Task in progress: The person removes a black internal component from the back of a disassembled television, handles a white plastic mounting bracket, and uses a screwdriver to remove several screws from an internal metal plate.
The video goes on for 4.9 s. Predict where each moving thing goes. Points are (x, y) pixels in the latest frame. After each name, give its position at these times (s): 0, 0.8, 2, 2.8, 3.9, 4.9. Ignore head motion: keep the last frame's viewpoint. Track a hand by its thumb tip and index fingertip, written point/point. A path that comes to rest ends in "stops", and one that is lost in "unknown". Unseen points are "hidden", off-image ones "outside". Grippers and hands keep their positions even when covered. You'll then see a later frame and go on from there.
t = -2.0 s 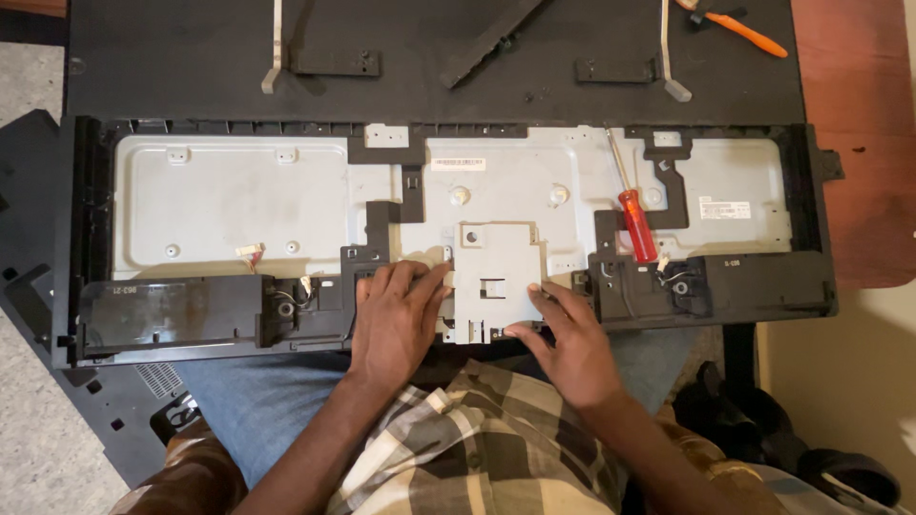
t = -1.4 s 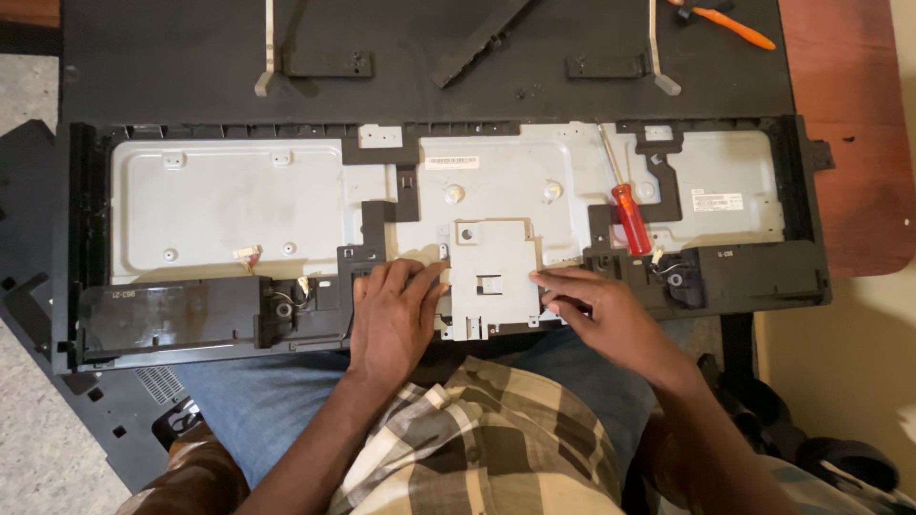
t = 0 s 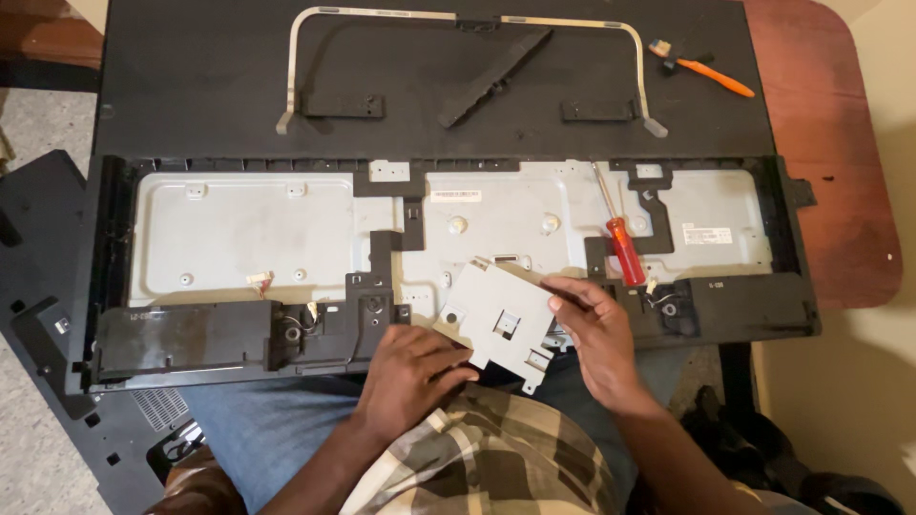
white metal mounting bracket: (501, 320) (506, 301) (497, 228) (493, 220) (490, 184) (485, 248)
left hand: (473, 375)/(466, 357) (457, 348)/(437, 302) (440, 264)/(443, 232) (436, 262)/(436, 239) (444, 247)/(439, 220) (435, 236)/(428, 192)
right hand: (553, 302)/(549, 283) (546, 263)/(547, 244) (530, 187)/(524, 183) (522, 182)/(518, 176) (525, 233)/(526, 220) (535, 274)/(536, 253)

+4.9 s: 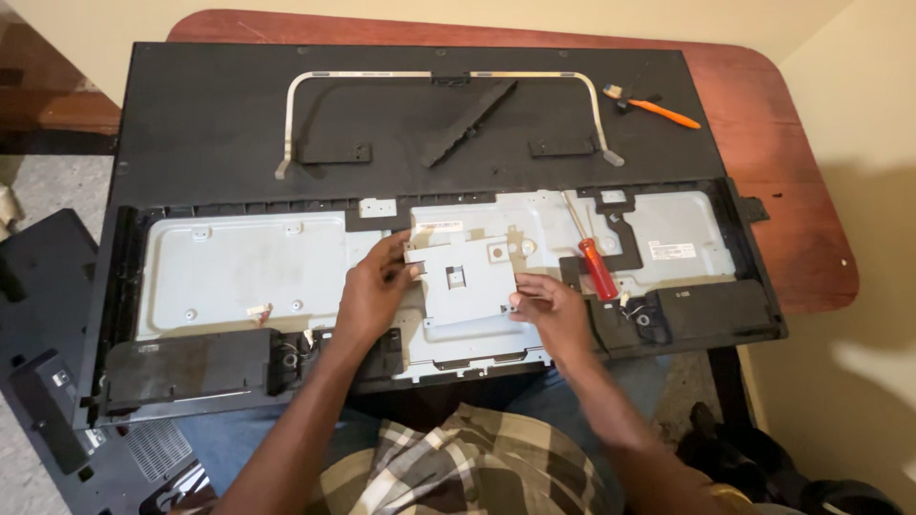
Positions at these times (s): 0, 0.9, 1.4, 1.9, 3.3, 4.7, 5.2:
white metal mounting bracket: (465, 278) (464, 276) (473, 274) (481, 279) (206, 242) (254, 272) (246, 281)
left hand: (418, 269)/(409, 229) (412, 259)/(407, 236) (415, 254)/(412, 237) (422, 260)/(419, 249) (176, 264)/(178, 257) (199, 307)/(181, 300) (191, 304)/(176, 303)
right hand: (514, 298)/(514, 279) (509, 301)/(517, 271) (517, 297)/(525, 273) (530, 294)/(535, 272) (343, 256)/(345, 249) (290, 266)/(296, 251) (282, 280)/(289, 253)

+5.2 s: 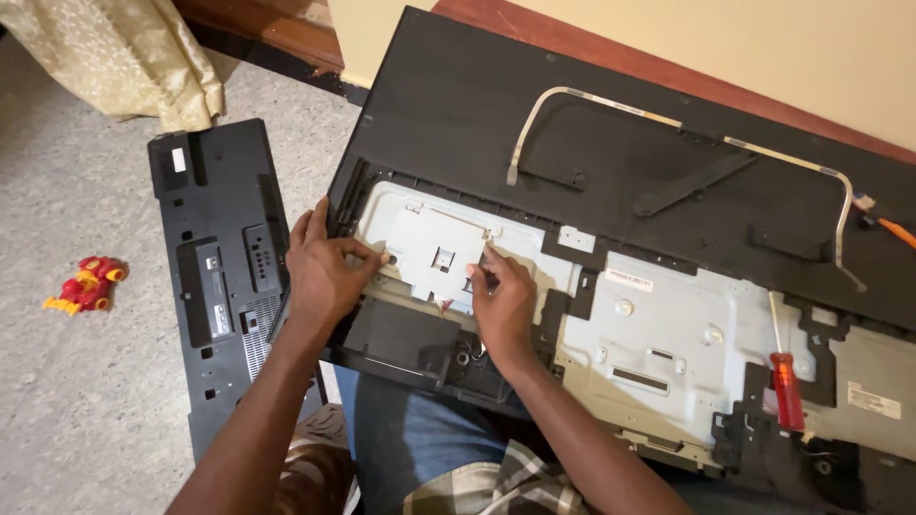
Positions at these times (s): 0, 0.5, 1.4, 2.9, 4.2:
right hand: (470, 268)/(484, 245) (474, 266)/(486, 241) (479, 262)/(488, 237) (478, 262)/(487, 237) (476, 257)/(493, 224)

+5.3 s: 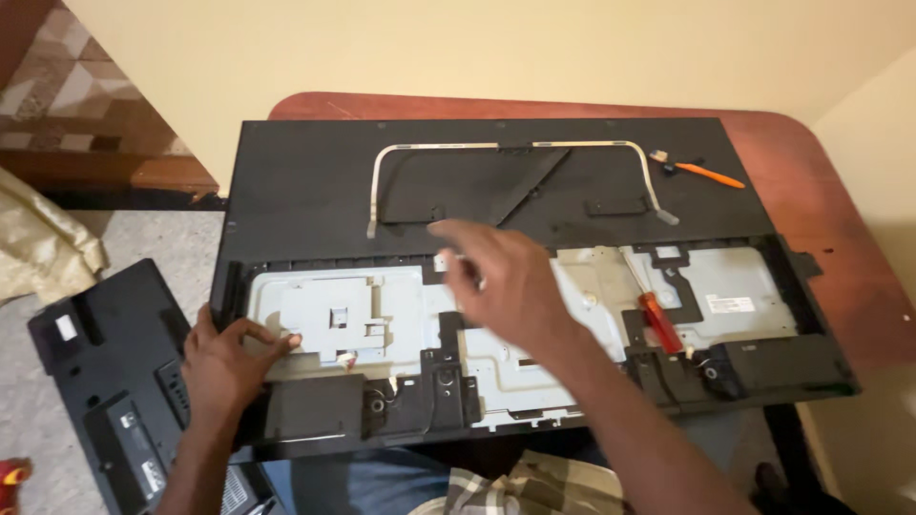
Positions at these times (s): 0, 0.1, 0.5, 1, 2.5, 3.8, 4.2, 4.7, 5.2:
white metal mounting bracket: (334, 316) (336, 318) (332, 318) (322, 325) (343, 336) stops
red-handled screwdriver: (651, 306) (651, 306) (648, 294) (674, 299) (834, 308) (794, 329) (709, 360) (688, 381) (668, 395)
left hand: (296, 345)/(265, 343) (298, 345)/(266, 343) (295, 348)/(259, 342) (292, 309)/(265, 302) (441, 282)/(441, 273) (613, 263)/(617, 263) (585, 357)/(596, 362) (554, 367)/(564, 368) (529, 367)/(538, 363)
right hand: (453, 261)/(442, 234) (511, 272)/(510, 243) (657, 317)/(671, 300) (693, 326)/(701, 310) (884, 320)/(884, 314) (833, 336)/(845, 323) (752, 368)/(768, 347) (724, 383)/(742, 353) (700, 408)/(723, 370)

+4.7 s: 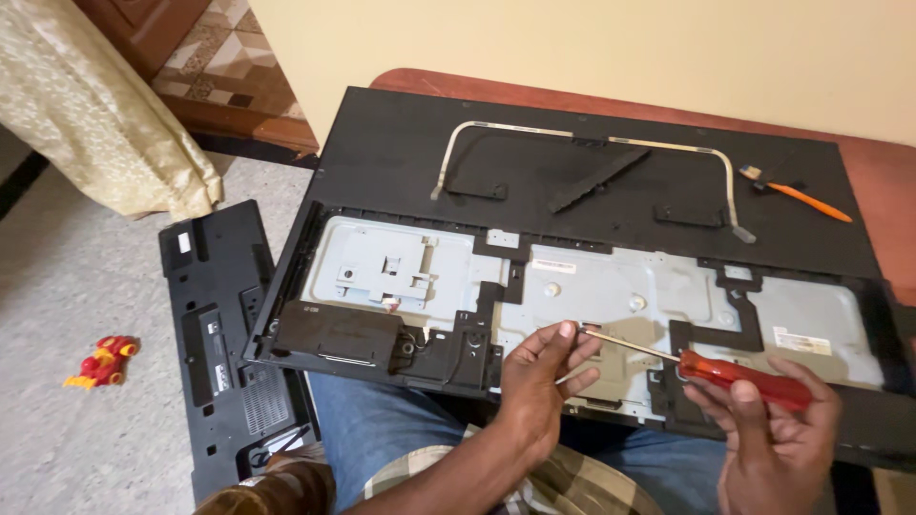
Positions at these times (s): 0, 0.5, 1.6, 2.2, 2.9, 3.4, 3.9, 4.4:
red-handled screwdriver: (704, 368) (670, 367) (547, 270) (436, 271) (421, 256) (406, 260) (424, 258) (414, 254)
left hand: (568, 327)/(580, 332) (547, 327)/(558, 327) (412, 353)/(377, 258) (417, 355)/(387, 282) (418, 342)/(389, 280) stops
right hand: (746, 380)/(777, 356) (706, 391)/(744, 360) (560, 272)/(613, 232) (443, 278)/(459, 243) (408, 260)/(431, 233) (403, 259)/(416, 242) (399, 259)/(424, 242) (406, 264)/(425, 240)

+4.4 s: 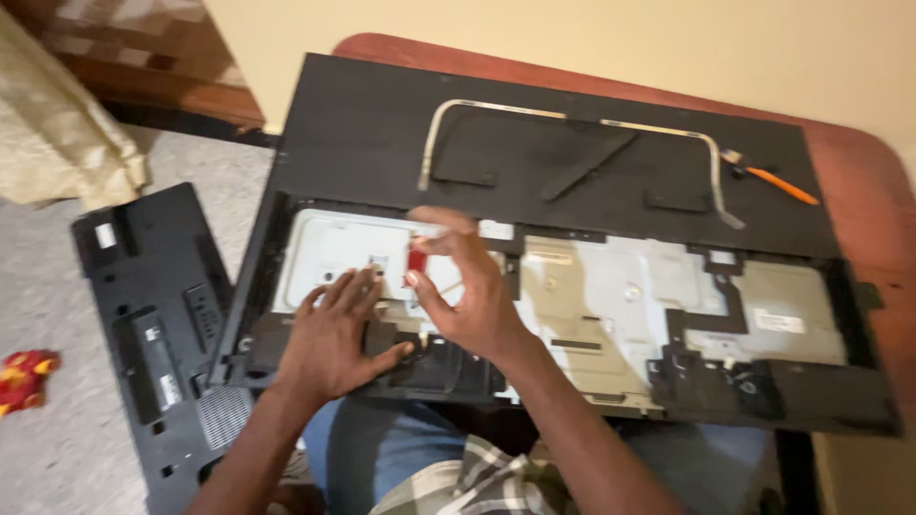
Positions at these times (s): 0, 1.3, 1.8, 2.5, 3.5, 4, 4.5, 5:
red-handled screwdriver: (415, 266) (416, 266) (426, 270) (421, 272) (642, 202) (645, 198) (438, 293) (441, 305)
left hand: (409, 349)/(376, 279) (411, 348)/(374, 281) (411, 348)/(376, 280) (412, 348)/(377, 282) (410, 345)/(378, 280) (408, 349)/(387, 281) (388, 303)/(410, 283) (413, 303)/(428, 298)
right hand: (407, 277)/(427, 249) (404, 279)/(426, 250) (402, 273)/(423, 261) (407, 285)/(413, 250) (625, 209)/(639, 202) (622, 198)/(634, 199) (420, 297)/(427, 294) (436, 312)/(441, 297)

